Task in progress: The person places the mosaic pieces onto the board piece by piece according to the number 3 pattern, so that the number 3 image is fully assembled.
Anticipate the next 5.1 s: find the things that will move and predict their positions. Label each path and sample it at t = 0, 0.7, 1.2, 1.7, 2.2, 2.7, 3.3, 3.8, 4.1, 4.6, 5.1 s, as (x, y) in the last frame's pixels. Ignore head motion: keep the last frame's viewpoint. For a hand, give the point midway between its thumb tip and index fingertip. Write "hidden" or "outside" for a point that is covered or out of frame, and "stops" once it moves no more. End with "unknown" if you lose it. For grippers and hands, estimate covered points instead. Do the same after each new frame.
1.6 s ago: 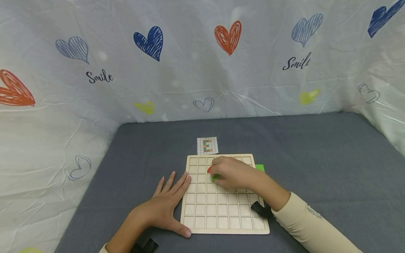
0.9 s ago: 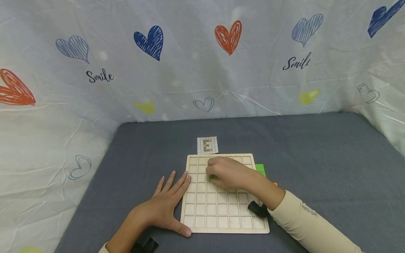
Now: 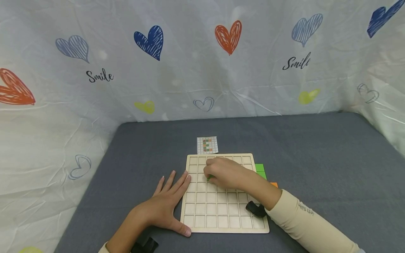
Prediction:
orange square tile: (274, 185) hidden hidden (273, 186) (273, 186) (274, 183) (272, 181) (267, 181) (261, 181) (248, 184) (235, 184)
right hand: (208, 182) (225, 175) (253, 179) (268, 188) (270, 187) (270, 186) (269, 184) (264, 184) (260, 185) (245, 186) (234, 186)

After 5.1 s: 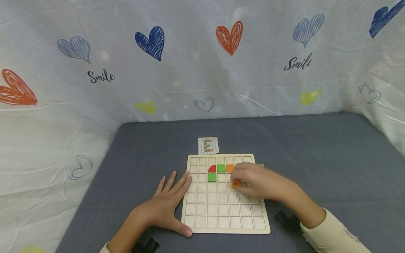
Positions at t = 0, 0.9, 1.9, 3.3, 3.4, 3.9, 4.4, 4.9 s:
orange square tile: (236, 184) (216, 188) (211, 189) stops
right hand: (235, 187) (218, 190) (210, 191) (262, 171) stops

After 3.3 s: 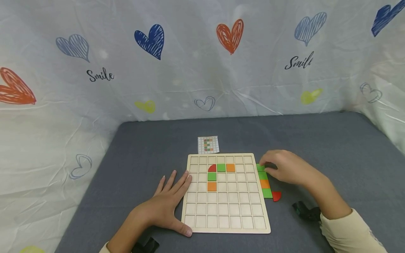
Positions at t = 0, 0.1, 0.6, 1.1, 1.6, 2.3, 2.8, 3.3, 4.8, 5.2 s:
green square tile: (261, 167) (261, 167) (260, 167) (260, 168) (261, 167) (259, 166) (246, 177) (239, 182) (222, 188) (222, 187)
right hand: (262, 170) (261, 170) (261, 171) (260, 171) (262, 170) (258, 168) (246, 177) (239, 183) (224, 189) (226, 191)

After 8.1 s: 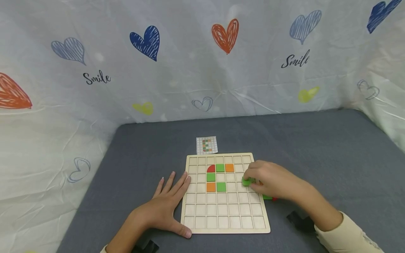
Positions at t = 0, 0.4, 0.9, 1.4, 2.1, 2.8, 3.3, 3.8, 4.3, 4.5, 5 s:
green square tile: (247, 183) (236, 188) (223, 194) (213, 200) (210, 200) stops
red quarter-circle tile: (275, 199) (275, 199) (275, 199) (275, 199) (275, 199) (275, 199) (275, 199) (277, 194) (278, 197) (278, 197) (258, 199)
right hand: (247, 184) (237, 189) (225, 195) (216, 201) (212, 200) (234, 205) (270, 199) (274, 200) (277, 200) (276, 200) (259, 202)

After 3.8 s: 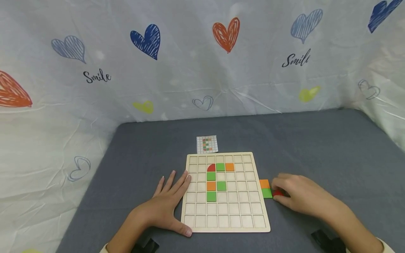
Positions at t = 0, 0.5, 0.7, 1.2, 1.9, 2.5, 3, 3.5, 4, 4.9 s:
red quarter-circle tile: (278, 193) (278, 197) (279, 196) (259, 198) (233, 203) (216, 207) (213, 209) (211, 209) (211, 210) hidden
right hand: (274, 199) (278, 200) (276, 200) (260, 201) (232, 204) (217, 210) (214, 212) (214, 212) (213, 214) (210, 215)

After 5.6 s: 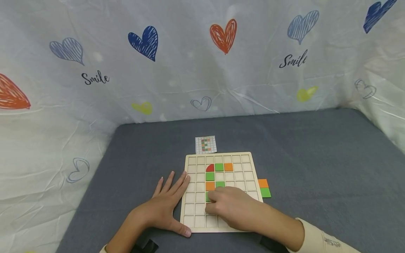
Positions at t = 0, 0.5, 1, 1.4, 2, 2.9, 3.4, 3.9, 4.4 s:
green square tile: (266, 193) (266, 194) (266, 195) (266, 194) (265, 193) (261, 195) (241, 205) (224, 210) (221, 210)
right hand: (213, 215) (231, 207) (264, 202) (265, 199) (264, 196) (261, 197) (244, 206) (227, 211) (221, 214)

